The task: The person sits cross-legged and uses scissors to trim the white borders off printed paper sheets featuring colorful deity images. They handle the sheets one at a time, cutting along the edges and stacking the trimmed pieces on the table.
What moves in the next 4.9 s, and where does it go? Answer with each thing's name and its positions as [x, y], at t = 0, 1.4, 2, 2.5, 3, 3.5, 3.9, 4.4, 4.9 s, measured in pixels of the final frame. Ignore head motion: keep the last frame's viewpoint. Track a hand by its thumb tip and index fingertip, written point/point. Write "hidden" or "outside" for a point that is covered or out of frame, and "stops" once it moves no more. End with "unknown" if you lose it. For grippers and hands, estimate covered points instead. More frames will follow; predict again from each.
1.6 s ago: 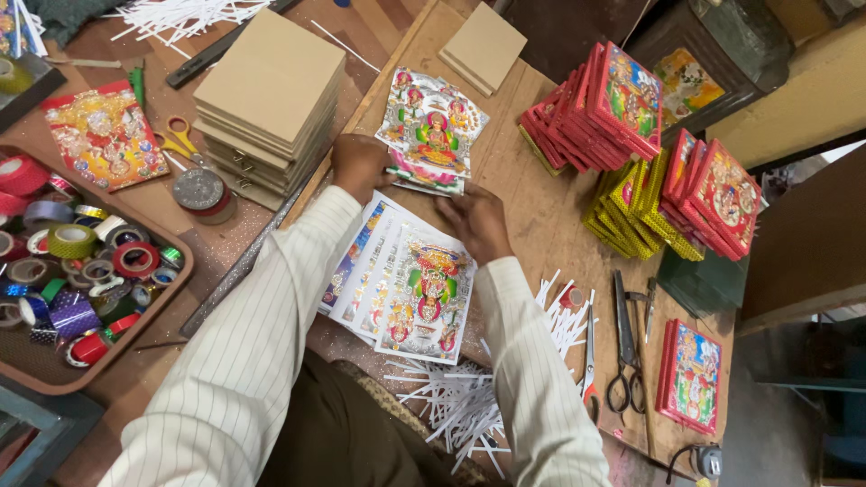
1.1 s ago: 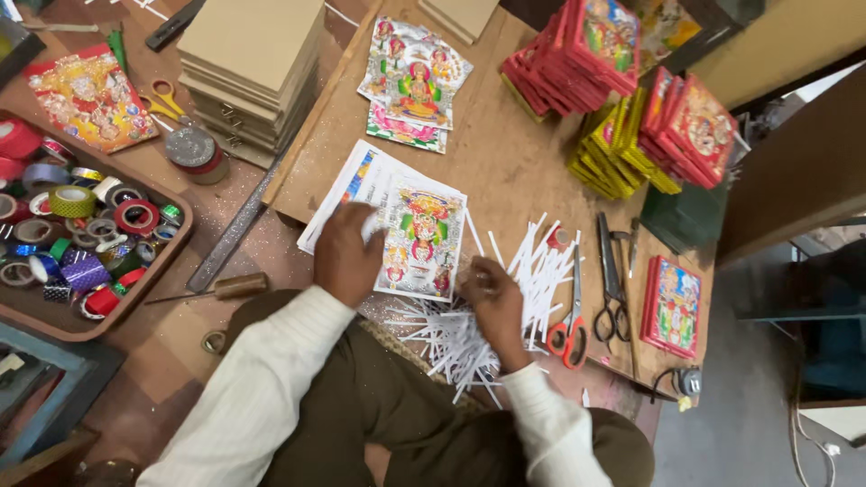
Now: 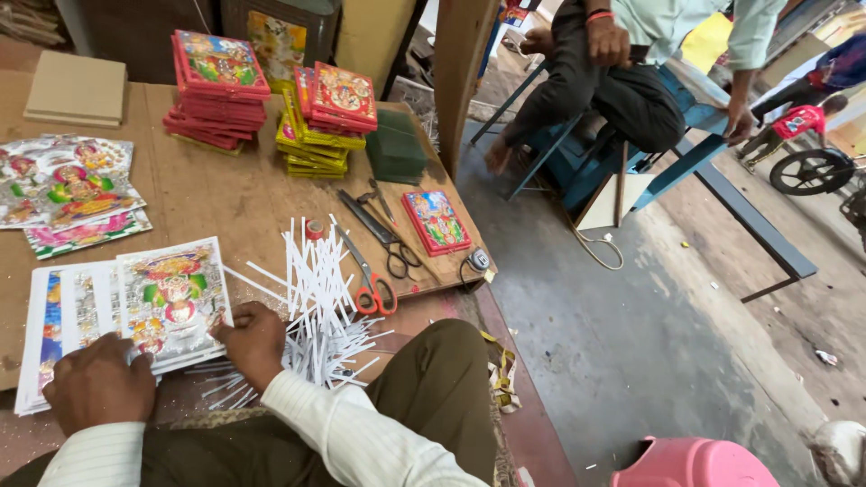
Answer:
silver deity print sheet: [173, 302] [141, 300] [297, 264] [287, 276] [325, 253] [301, 258] [295, 258] [297, 266] [299, 286]
left hand: [145, 359]/[127, 353] [98, 348]/[84, 340] [126, 342]/[114, 336] [127, 337]/[117, 332] [304, 278]/[308, 253] [282, 257]/[275, 247] [280, 266]/[269, 253] [282, 273]/[274, 263] [302, 299]/[295, 278]
right hand: [209, 324]/[226, 314] [201, 315]/[206, 306] [334, 277]/[328, 272] [328, 281]/[320, 279] [336, 259]/[323, 254] [328, 249]/[324, 238] [318, 258]/[314, 240] [314, 266]/[309, 254] [321, 266]/[313, 257]

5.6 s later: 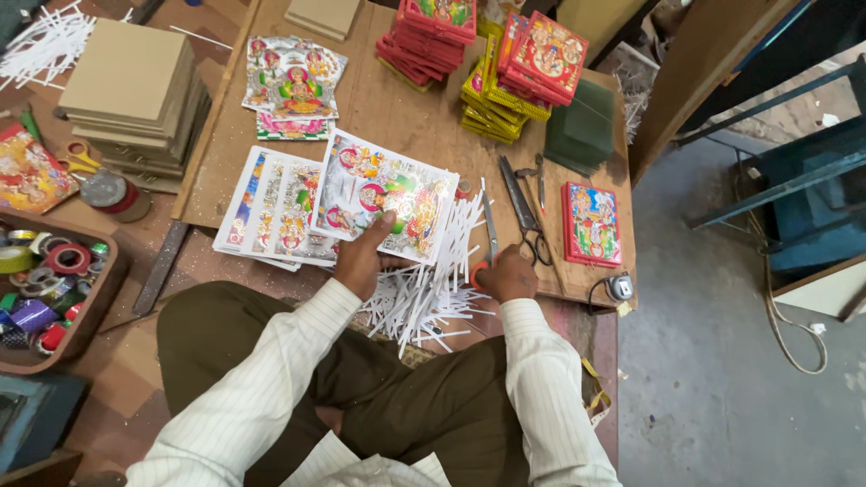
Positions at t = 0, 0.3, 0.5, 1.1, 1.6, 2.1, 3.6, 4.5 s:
silver deity print sheet: [384, 195] [378, 184] [368, 177] [374, 184] [377, 192] [378, 196] [383, 201] [397, 215]
orange-handled scissors: [490, 254] [493, 254] [458, 289] [430, 317] stops
left hand: [388, 218]/[398, 213] [384, 202]/[401, 199] [377, 193]/[394, 190] [381, 201]/[395, 199] [384, 209]/[399, 209] [386, 212]/[403, 213] [391, 218]/[405, 215] [402, 237]/[412, 231]
right hand: [485, 271]/[503, 263] [506, 242]/[488, 256] [474, 296]/[448, 286] [426, 333]/[418, 310] [422, 330]/[416, 309] [422, 333]/[416, 310] [413, 338]/[418, 315] [423, 326]/[427, 307]

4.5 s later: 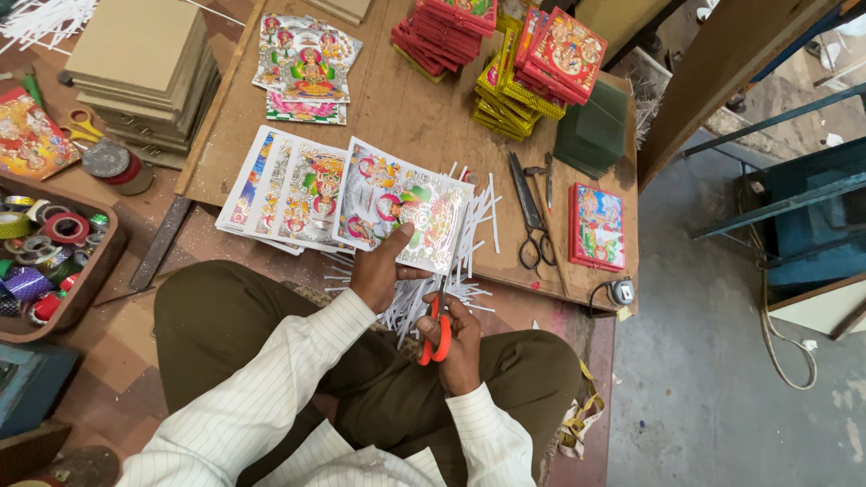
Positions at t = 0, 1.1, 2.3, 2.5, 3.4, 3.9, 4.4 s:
orange-handled scissors: [438, 308] [444, 302] [486, 264] [477, 283] [448, 323] stops
left hand: [406, 228]/[416, 223] [416, 241]/[424, 230] [403, 238]/[408, 225] [396, 223]/[399, 213] stops
right hand: [422, 319]/[427, 300] [426, 307]/[433, 290] [452, 271]/[473, 254] [447, 302]/[460, 278] [425, 353]/[433, 324] stops

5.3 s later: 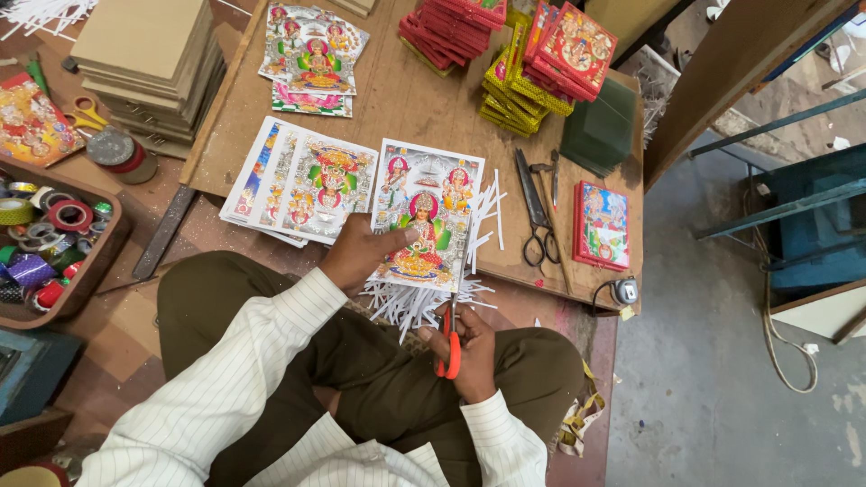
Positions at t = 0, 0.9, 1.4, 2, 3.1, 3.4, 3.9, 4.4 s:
silver deity print sheet: [425, 215] [430, 234] [431, 242] [428, 244] [410, 205] [390, 178] [393, 184] [396, 187]
orange-handled scissors: [451, 318] [455, 320] [455, 317] [459, 304] [494, 247] [453, 289] [437, 302] [437, 303]
left hand: [413, 235]/[417, 228] [418, 252]/[420, 251] [418, 258]/[419, 258] [413, 263]/[415, 259] [412, 233]/[430, 232] [393, 205]/[413, 202] [397, 205]/[419, 203] [400, 209]/[422, 208]
right hand: [424, 333]/[437, 315] [431, 316]/[440, 296] [434, 314]/[442, 292] [435, 308]/[446, 291] [461, 254]/[481, 238] [427, 308]/[440, 285] [415, 325]/[423, 306] [412, 325]/[421, 305]

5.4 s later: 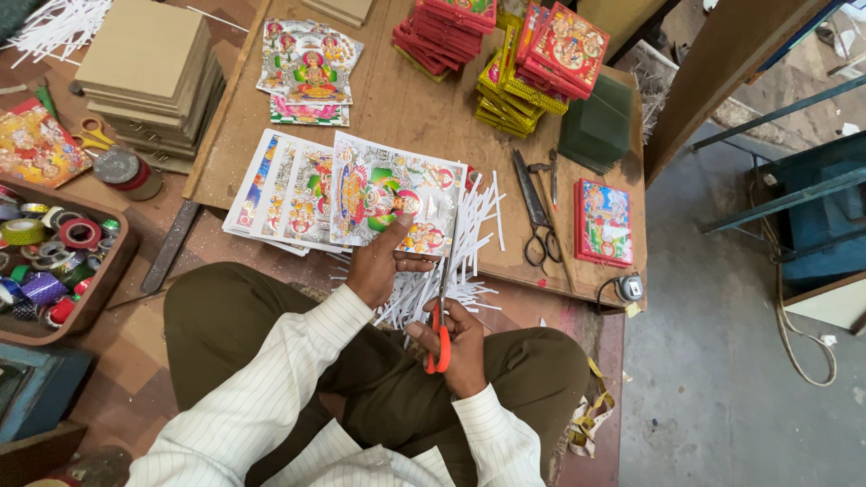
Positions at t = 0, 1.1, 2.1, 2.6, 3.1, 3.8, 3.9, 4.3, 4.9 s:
silver deity print sheet: [396, 195] [411, 217] [412, 243] [414, 223] [397, 189] [401, 195] [402, 196] [416, 209] [415, 214]
orange-handled scissors: [440, 307] [450, 295] [503, 260] [478, 270] [440, 323] [440, 321] [441, 321] [443, 314] [442, 312]
left hand: [402, 219]/[423, 221] [412, 241]/[431, 243] [407, 268]/[420, 269] [403, 237]/[411, 231] [386, 205]/[390, 207] [391, 215]/[397, 213] [392, 215]/[398, 211] [400, 224]/[403, 222] [404, 229]/[406, 230]
right hand: [412, 328]/[426, 310] [424, 306]/[435, 290] [470, 278]/[485, 256] [444, 279]/[464, 263] [420, 354]/[426, 324] [415, 345]/[427, 326] [414, 344]/[426, 326] [416, 339]/[428, 318] [416, 329]/[430, 312]

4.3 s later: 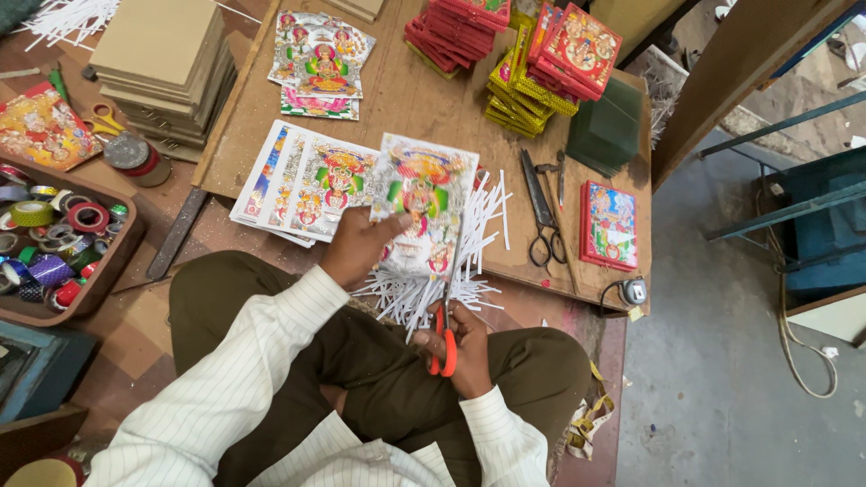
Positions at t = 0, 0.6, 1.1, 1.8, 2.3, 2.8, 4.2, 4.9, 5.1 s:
silver deity print sheet: [422, 206] [421, 210] [430, 225] [429, 227] [428, 237] [381, 244] [336, 68] [322, 55] [322, 55]
silver deity print sheet: [333, 187] [333, 187] [333, 187] [333, 187] [333, 187] [333, 187] [333, 187] [361, 192] [361, 192]
orange-handled scissors: [445, 311] [445, 309] [452, 303] [449, 303] [450, 303] [523, 260] [534, 254] stops
left hand: [405, 220]/[409, 218] [410, 224]/[411, 226] [416, 238]/[420, 236] [416, 238]/[416, 243] [412, 248]/[415, 250] [375, 256]/[377, 236] [323, 202]/[312, 186] [327, 210]/[317, 192] [329, 213]/[320, 198]
right hand: [417, 335]/[430, 315] [418, 325]/[432, 308] [428, 308]/[436, 289] [425, 304]/[436, 284] [423, 298]/[434, 283] [508, 261]/[536, 250] [403, 114]/[405, 113] [418, 225]/[424, 221] [420, 223]/[423, 223]

